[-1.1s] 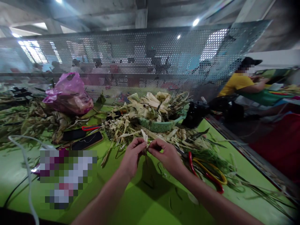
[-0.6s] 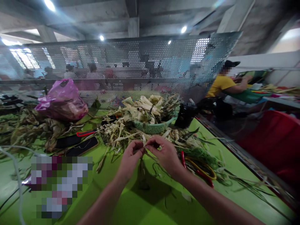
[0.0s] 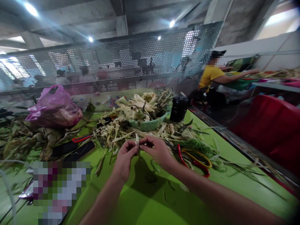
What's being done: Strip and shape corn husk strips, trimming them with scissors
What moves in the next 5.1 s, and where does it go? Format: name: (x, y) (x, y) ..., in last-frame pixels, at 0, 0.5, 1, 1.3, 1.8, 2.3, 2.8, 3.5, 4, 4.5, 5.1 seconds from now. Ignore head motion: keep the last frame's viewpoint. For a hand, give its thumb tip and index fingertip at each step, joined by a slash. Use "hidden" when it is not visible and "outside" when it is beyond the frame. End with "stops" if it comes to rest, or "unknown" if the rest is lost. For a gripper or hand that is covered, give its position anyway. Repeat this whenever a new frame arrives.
small folded corn husk piece with thin stem: (138, 145) (138, 146) (138, 146) (133, 147) (136, 151) (138, 151) (140, 152) (136, 149) (136, 163) (129, 169) (129, 169)
left hand: (138, 146)/(136, 145) (138, 146)/(135, 146) (139, 146)/(137, 147) (136, 147)/(133, 147) (139, 150)/(137, 150) (140, 150)/(139, 147) (143, 156)/(142, 152) (140, 150)/(140, 151) (138, 155)/(139, 159) (135, 152)/(135, 146) (135, 146)/(138, 145)
right hand: (140, 146)/(138, 144) (141, 147)/(140, 146) (141, 146)/(141, 147) (136, 146)/(139, 146) (140, 150)/(142, 151) (142, 150)/(143, 151) (143, 149)/(145, 151) (143, 154)/(144, 158) (146, 152)/(147, 156) (157, 141)/(155, 138) (155, 144)/(157, 142)

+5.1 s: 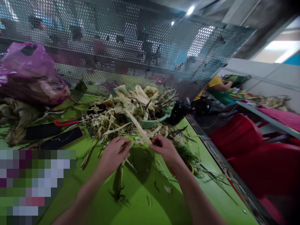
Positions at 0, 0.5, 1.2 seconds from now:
long pale corn husk strip: (139, 128) (127, 125) (121, 131)
left hand: (130, 145)/(132, 143) (138, 139)/(138, 138) (128, 133)/(127, 135)
right hand: (150, 146)/(152, 144) (149, 145)/(149, 143) (161, 134)/(160, 125)

